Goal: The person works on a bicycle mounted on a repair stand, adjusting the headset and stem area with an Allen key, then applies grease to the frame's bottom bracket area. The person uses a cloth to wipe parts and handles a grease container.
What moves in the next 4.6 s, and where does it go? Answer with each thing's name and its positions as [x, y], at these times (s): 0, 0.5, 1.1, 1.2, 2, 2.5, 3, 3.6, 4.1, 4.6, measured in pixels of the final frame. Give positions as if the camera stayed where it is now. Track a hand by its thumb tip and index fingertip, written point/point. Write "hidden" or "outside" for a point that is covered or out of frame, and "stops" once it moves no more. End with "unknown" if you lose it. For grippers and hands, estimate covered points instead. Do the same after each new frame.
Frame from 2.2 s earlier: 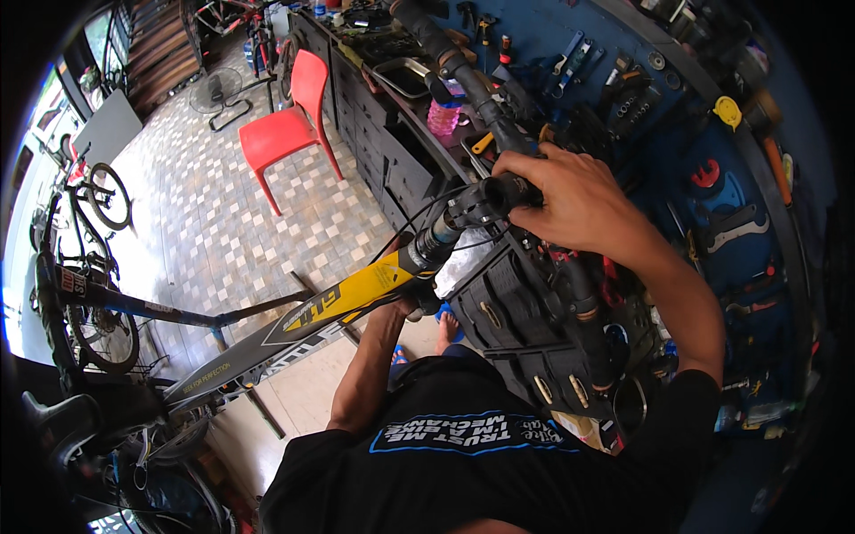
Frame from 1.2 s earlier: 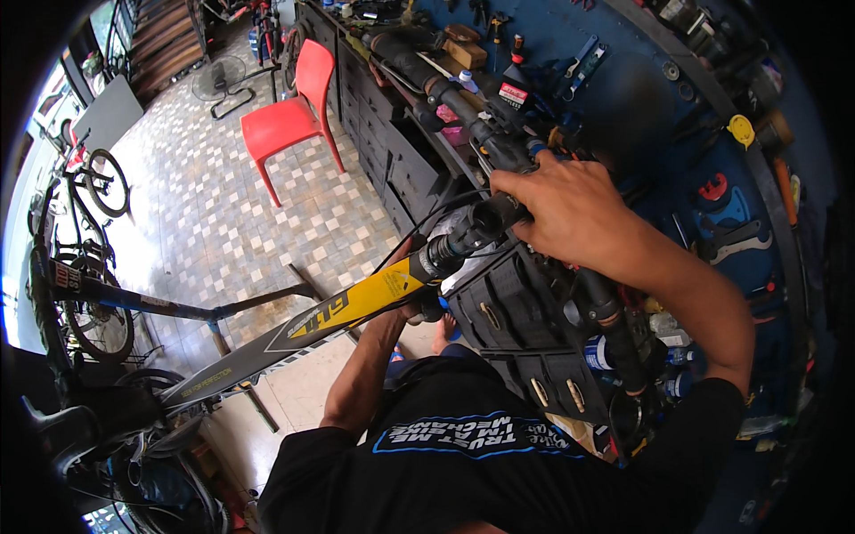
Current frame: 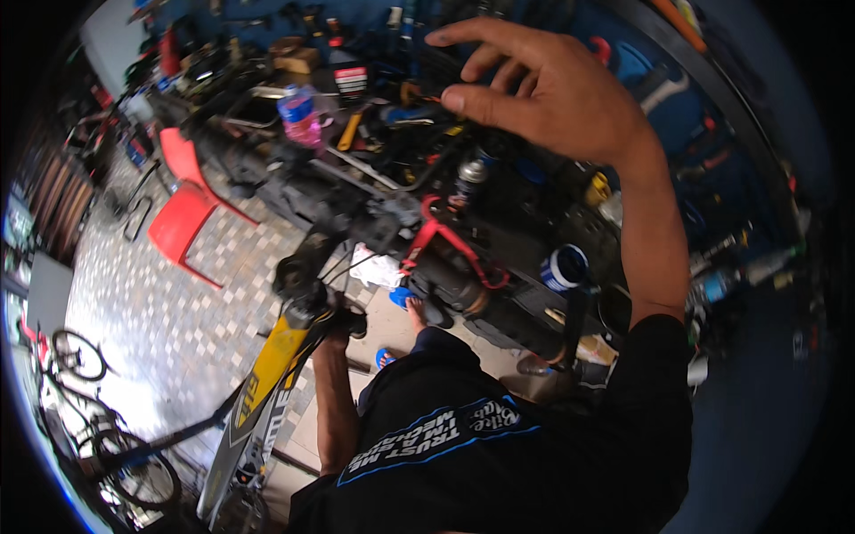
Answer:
black headset top cap with bolt: hidden hidden hidden hidden hidden hidden [475, 239] [507, 212] [515, 131] [253, 220]
right hand: [466, 113]/[450, 55] [584, 185]/[583, 180] [570, 209]/[569, 201] [572, 212]/[571, 204] [566, 228]/[565, 219] [510, 210]/[501, 191] [481, 253]/[472, 241] [518, 214]/[506, 208] [519, 131]/[504, 123] [248, 217]/[244, 229]

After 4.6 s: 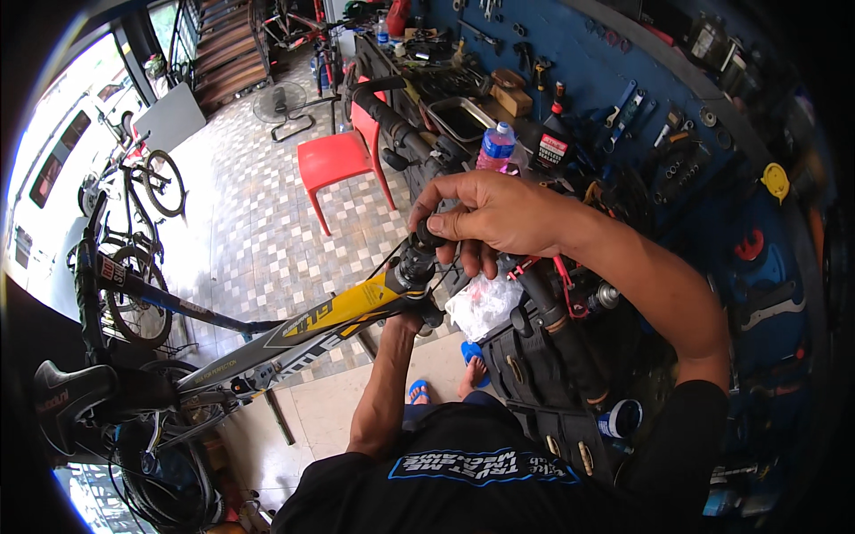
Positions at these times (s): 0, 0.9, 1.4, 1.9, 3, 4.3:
black headset top cap with bolt: [432, 230] [422, 238] hidden hidden hidden [420, 245]
left hand: [413, 250]/[428, 243] [393, 267]/[410, 268] [390, 267]/[410, 268] [394, 272]/[406, 273] [374, 276]/[390, 277] [373, 275]/[392, 274]
right hand: [430, 225]/[416, 230] [437, 237]/[437, 225] [419, 240]/[447, 220] [426, 236]/[425, 229] [405, 239]/[429, 224] [583, 292]/[581, 288]

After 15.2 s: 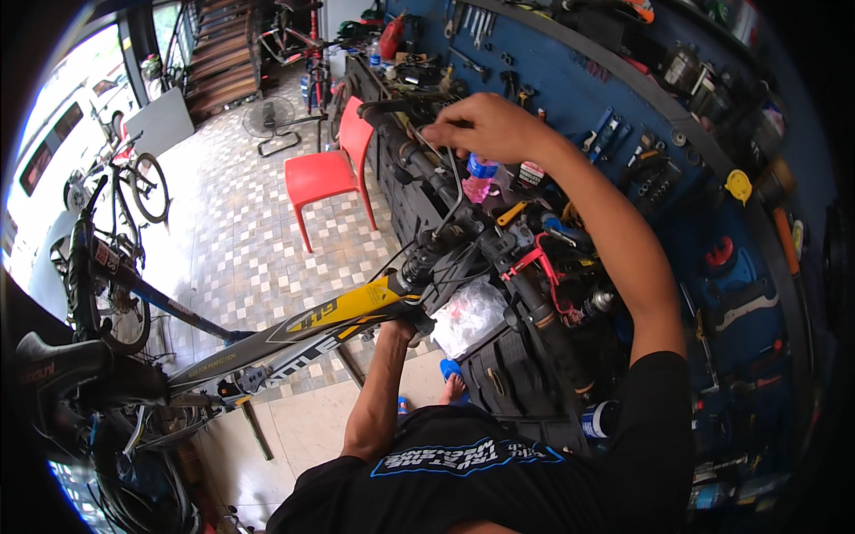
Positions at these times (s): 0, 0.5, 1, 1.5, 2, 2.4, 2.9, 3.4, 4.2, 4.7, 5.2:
long L-shaped Allen key: [454, 174] [478, 235] [422, 184] [480, 200] [456, 184] [438, 172] [483, 229] [481, 231] [476, 235] [421, 183] [480, 216]
right hand: [425, 138]/[442, 144] [530, 312]/[504, 287] [332, 176]/[326, 160] [527, 202]/[517, 192] [421, 295]/[395, 275] [394, 146]/[408, 148] [542, 287]/[524, 267] [339, 209]/[329, 187] [542, 309]/[516, 291] [341, 176]/[313, 149] [540, 234]/[521, 224]

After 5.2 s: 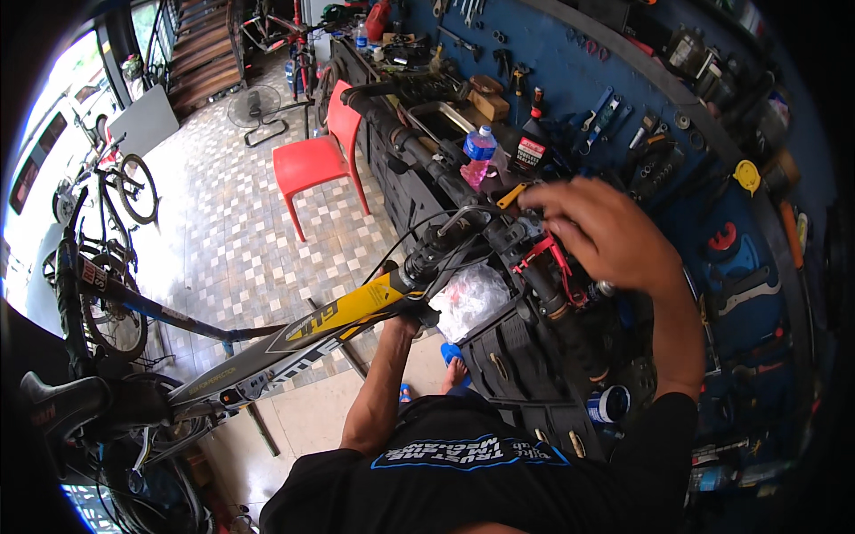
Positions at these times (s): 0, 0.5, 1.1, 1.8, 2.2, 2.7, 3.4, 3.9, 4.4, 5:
long L-shaped Allen key: [488, 210] [487, 205] [487, 201] [484, 160] [482, 138] [573, 159] [525, 140] [479, 128] [476, 134] [470, 162]
right hand: [553, 228]/[533, 217] [398, 285]/[372, 258] [530, 204]/[514, 185] [363, 217]/[330, 178] [478, 162]/[472, 161] [574, 155]/[548, 119] [496, 166]/[487, 121] [473, 163]/[452, 133] [564, 85]/[483, 54] [488, 140]/[459, 84]

